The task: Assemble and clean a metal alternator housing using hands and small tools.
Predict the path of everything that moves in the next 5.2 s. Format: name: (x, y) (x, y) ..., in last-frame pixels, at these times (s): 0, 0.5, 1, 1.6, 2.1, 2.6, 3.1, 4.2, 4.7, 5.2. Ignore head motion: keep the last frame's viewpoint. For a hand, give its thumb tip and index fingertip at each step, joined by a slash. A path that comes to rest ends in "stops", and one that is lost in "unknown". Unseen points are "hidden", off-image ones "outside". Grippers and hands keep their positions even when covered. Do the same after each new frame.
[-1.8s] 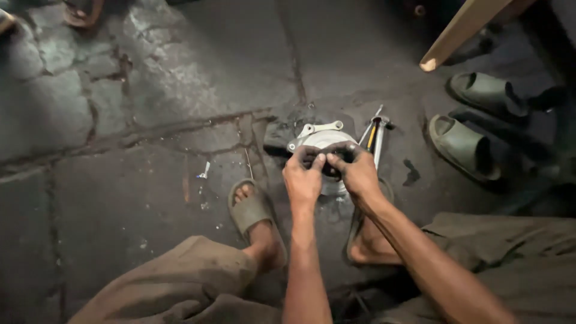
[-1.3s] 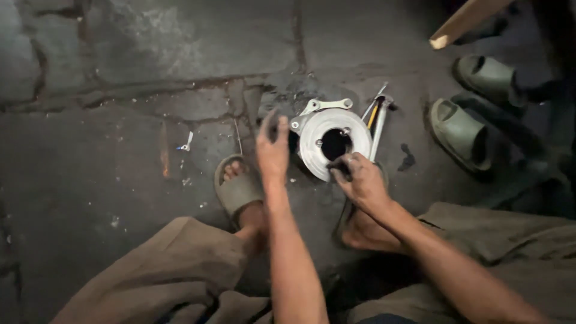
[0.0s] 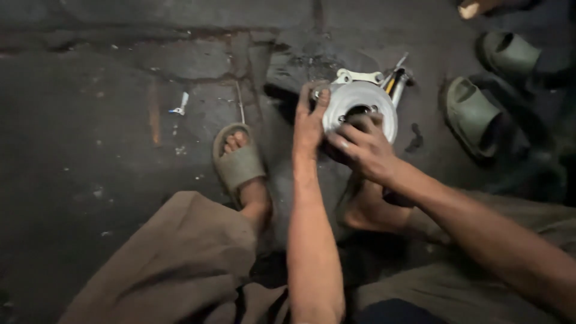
small dark sandpaper piece: (335, 144) (353, 154) (355, 160) (350, 150) (349, 145) (344, 140) (353, 155) (355, 155) (345, 141) (339, 123)
right hand: (344, 154)/(330, 138) (358, 166)/(343, 148) (349, 161)/(351, 151) (343, 151)/(347, 144) (344, 147)/(349, 142) (339, 142)/(345, 137) (348, 154)/(350, 146) (352, 156)/(356, 147) (346, 144)/(351, 136) (337, 129)/(344, 118)

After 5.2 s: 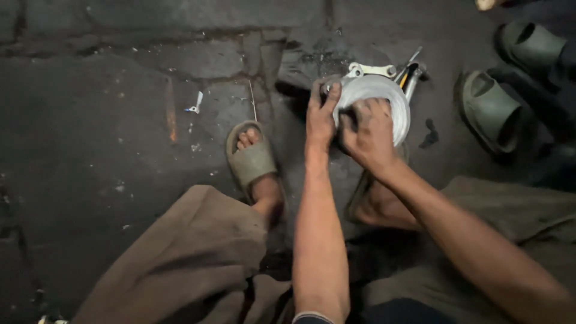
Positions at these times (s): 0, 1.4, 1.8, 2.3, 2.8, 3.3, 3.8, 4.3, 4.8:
small dark sandpaper piece: (347, 116) (343, 119) (347, 110) (343, 115) (346, 88) (341, 95) (407, 104) (403, 127) (397, 126)
left hand: (336, 87)/(336, 82) (327, 86)/(330, 82) (327, 85)/(332, 81) (325, 82)/(328, 77) (324, 84)/(327, 79) (324, 85)/(330, 79) (331, 83)/(331, 78) (346, 79)/(323, 72) (351, 79)/(318, 72)
right hand: (345, 122)/(352, 111) (350, 120)/(352, 104) (351, 113)/(349, 97) (348, 115)/(350, 96) (347, 99)/(350, 83) (348, 114)/(343, 91) (409, 114)/(401, 94) (411, 136)/(403, 116) (405, 142)/(398, 121)

